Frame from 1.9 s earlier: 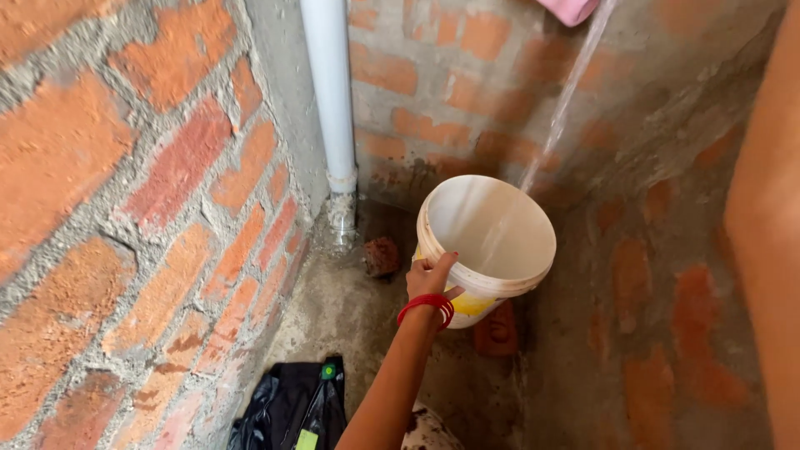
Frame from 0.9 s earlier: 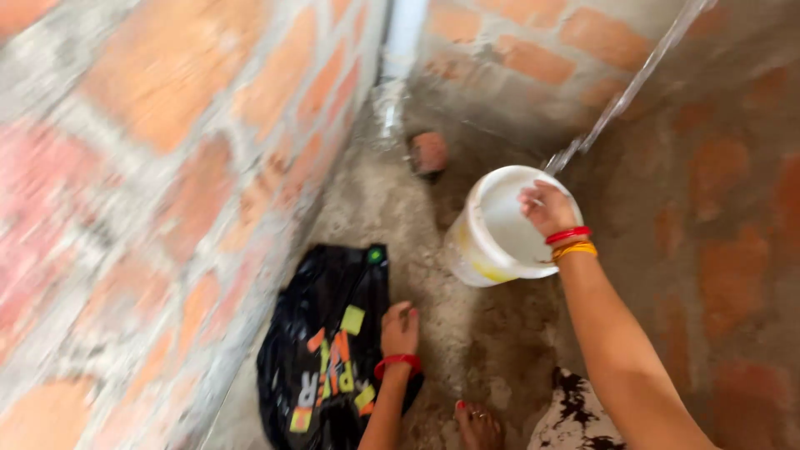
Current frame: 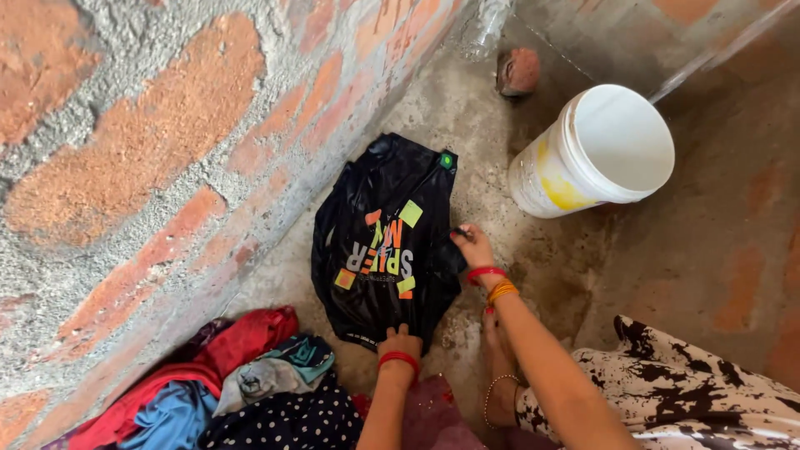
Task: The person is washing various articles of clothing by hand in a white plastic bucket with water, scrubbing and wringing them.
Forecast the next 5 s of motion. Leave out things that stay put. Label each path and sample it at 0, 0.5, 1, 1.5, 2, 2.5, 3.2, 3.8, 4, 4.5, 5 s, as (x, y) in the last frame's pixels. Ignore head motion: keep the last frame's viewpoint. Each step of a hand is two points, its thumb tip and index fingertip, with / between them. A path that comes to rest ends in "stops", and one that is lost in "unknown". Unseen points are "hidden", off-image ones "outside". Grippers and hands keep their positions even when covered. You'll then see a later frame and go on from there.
black printed shirt: (384, 244) (404, 239) (423, 246) (422, 209) (413, 183) (416, 180) (418, 197) (404, 202) (402, 205) (401, 202) (393, 208)
left hand: (415, 358)/(418, 352) (403, 367)/(399, 361) (406, 383)/(406, 383) (434, 288)/(442, 269) (427, 278)/(427, 272) (423, 289)/(428, 273) (420, 288)/(425, 269) (422, 292)/(429, 271) (425, 292)/(430, 272) (421, 273)/(423, 257) (375, 255)/(352, 227)
right hand: (451, 236)/(455, 232) (441, 233)/(438, 212) (449, 243)/(449, 227) (433, 224)/(411, 205) (426, 196)/(430, 191) (421, 223)/(427, 225) (407, 222)/(416, 224) (416, 217)/(423, 219) (407, 207)/(417, 204) (415, 163)/(431, 170) (439, 142)/(443, 136)

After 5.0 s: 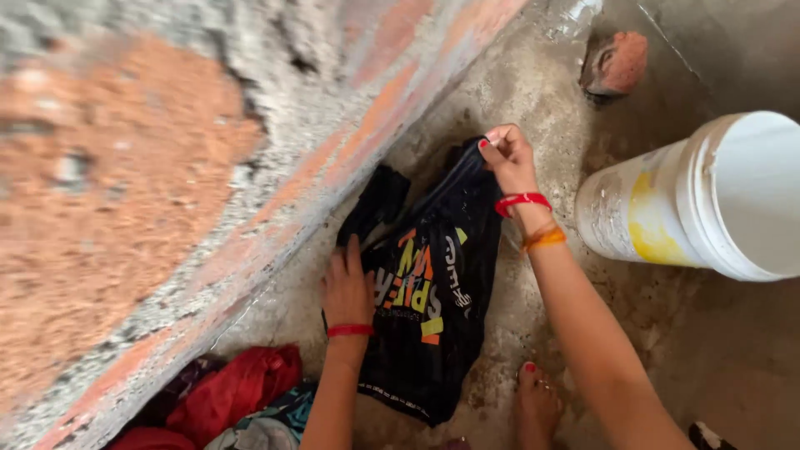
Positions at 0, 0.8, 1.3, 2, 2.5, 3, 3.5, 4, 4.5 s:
black printed shirt: (419, 281) (435, 289) (429, 274) (429, 273) (420, 284) (433, 278) stops
left hand: (372, 275)/(350, 237) (366, 253)/(370, 252) (409, 271)/(409, 259) (404, 315)/(405, 284) (415, 291)/(404, 280) (421, 290)/(403, 250) (416, 293)/(400, 256) stops
right hand: (480, 146)/(487, 140) (455, 187)/(457, 179) (461, 170)/(461, 140) (482, 208)/(490, 211) (446, 222)/(454, 226) (435, 234)/(439, 238) (447, 196)/(455, 203) (448, 211)/(451, 210) (416, 244)/(412, 237)

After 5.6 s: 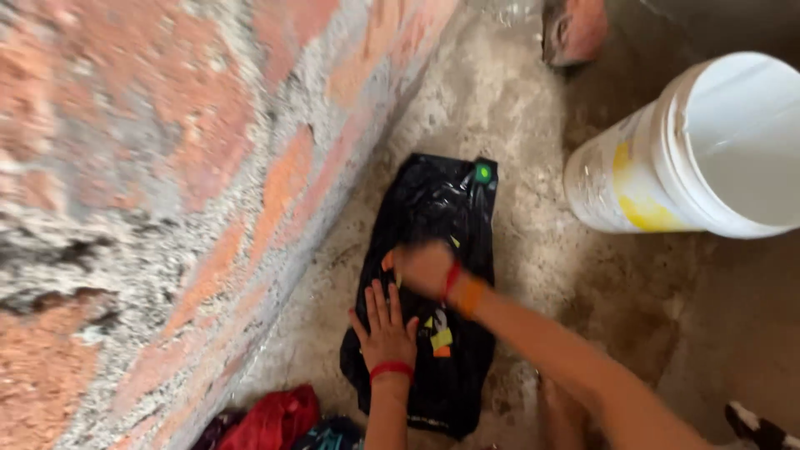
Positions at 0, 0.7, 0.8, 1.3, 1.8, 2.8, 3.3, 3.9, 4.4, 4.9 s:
right hand: (405, 243)/(411, 243) (428, 228)/(437, 233) (408, 275)/(419, 276) (420, 270)/(428, 275) (410, 226)/(413, 226) (404, 264)/(408, 256) (424, 256)/(432, 261) (425, 214)/(430, 216) (430, 212)/(441, 215) (426, 232)/(433, 236)

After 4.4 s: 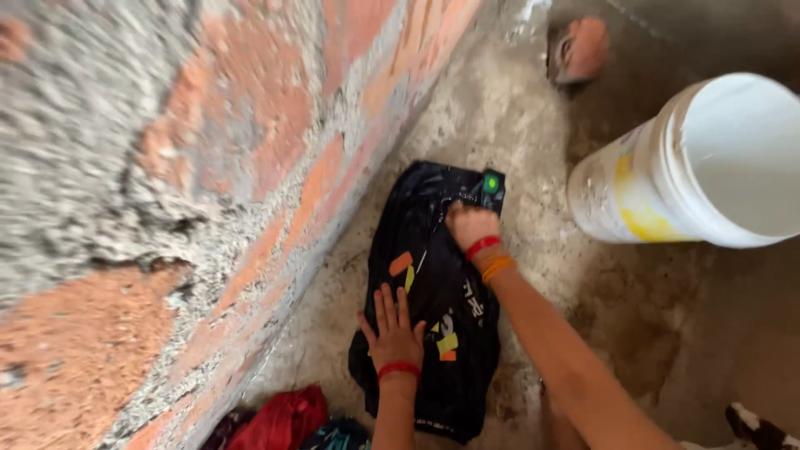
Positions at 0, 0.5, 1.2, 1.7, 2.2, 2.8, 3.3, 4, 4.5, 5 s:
black printed shirt: (430, 300) (429, 291) (432, 287) (435, 291) (434, 294) (438, 289) (435, 293) (436, 277) (436, 275) (427, 261)
left hand: (423, 314)/(400, 281) (424, 312)/(401, 279) (425, 311)/(402, 279) (428, 312)/(404, 279) (429, 311)/(405, 278) (430, 307)/(406, 274) (446, 316)/(404, 277) (481, 336)/(480, 309) (473, 337)/(478, 314) (467, 334)/(472, 312)
right hand: (442, 214)/(453, 218) (437, 233)/(443, 237) (442, 238)/(449, 243) (453, 224)/(458, 228) (435, 220)/(443, 225) (433, 260)/(442, 266) (445, 192)/(449, 174) (466, 279)/(472, 278) (452, 264)/(464, 266) (442, 218)/(452, 220)

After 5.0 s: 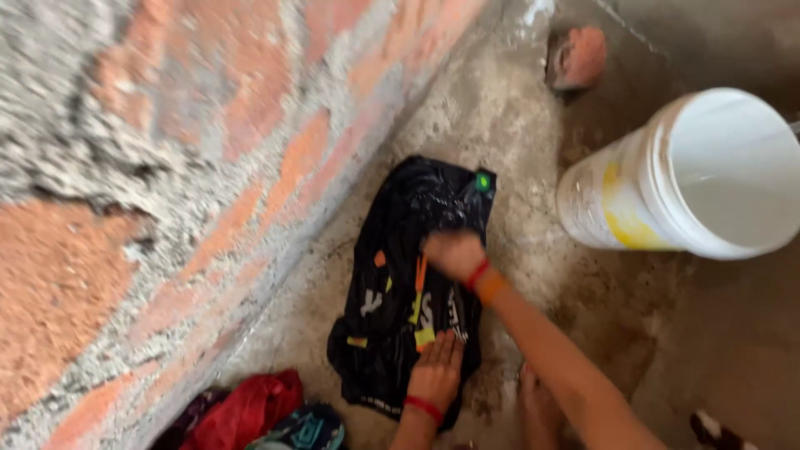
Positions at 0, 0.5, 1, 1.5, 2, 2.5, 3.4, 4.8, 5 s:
black printed shirt: (412, 290) (410, 315) (408, 361) (401, 377) (405, 417) (422, 366) (417, 350) (434, 337) (435, 338)
left hand: (452, 366)/(456, 344) (458, 284)/(448, 273) (455, 300)/(446, 306) (434, 315)/(456, 318) (432, 355)/(459, 369) (436, 327)/(450, 315) (448, 327)/(467, 328) (412, 269)/(434, 266) (416, 271)/(433, 268)
right hand: (428, 248)/(438, 250) (475, 291)/(461, 270) (462, 313)/(472, 328) (452, 331)/(470, 348) (433, 427)/(458, 434) (442, 403)/(460, 406) (466, 346)/(480, 354) (440, 253)/(449, 266) (443, 248)/(452, 260)

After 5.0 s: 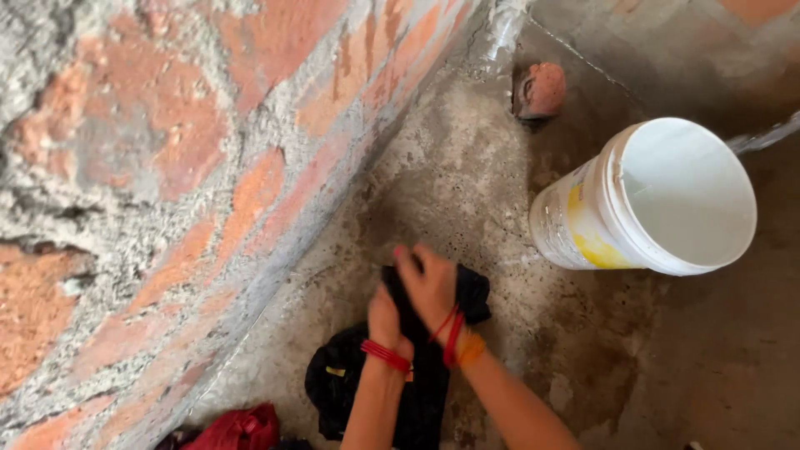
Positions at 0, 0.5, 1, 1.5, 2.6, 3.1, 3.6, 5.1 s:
black printed shirt: (398, 354) (380, 389) (386, 311) (401, 363) (388, 303) (393, 335) (385, 321) (371, 352)
left hand: (381, 283)/(400, 279) (382, 319)/(366, 313) (380, 301)/(374, 302) (388, 280)/(398, 299) (381, 308)/(387, 324) (370, 303)/(356, 315) (383, 314)/(366, 315) (381, 338)/(378, 333)
right hand: (395, 256)/(408, 268) (411, 303)/(421, 296) (396, 294)/(405, 304) (402, 280)/(406, 291) (401, 313)/(407, 322) (388, 297)/(403, 282) (394, 297)/(406, 308) (398, 328)/(400, 330)

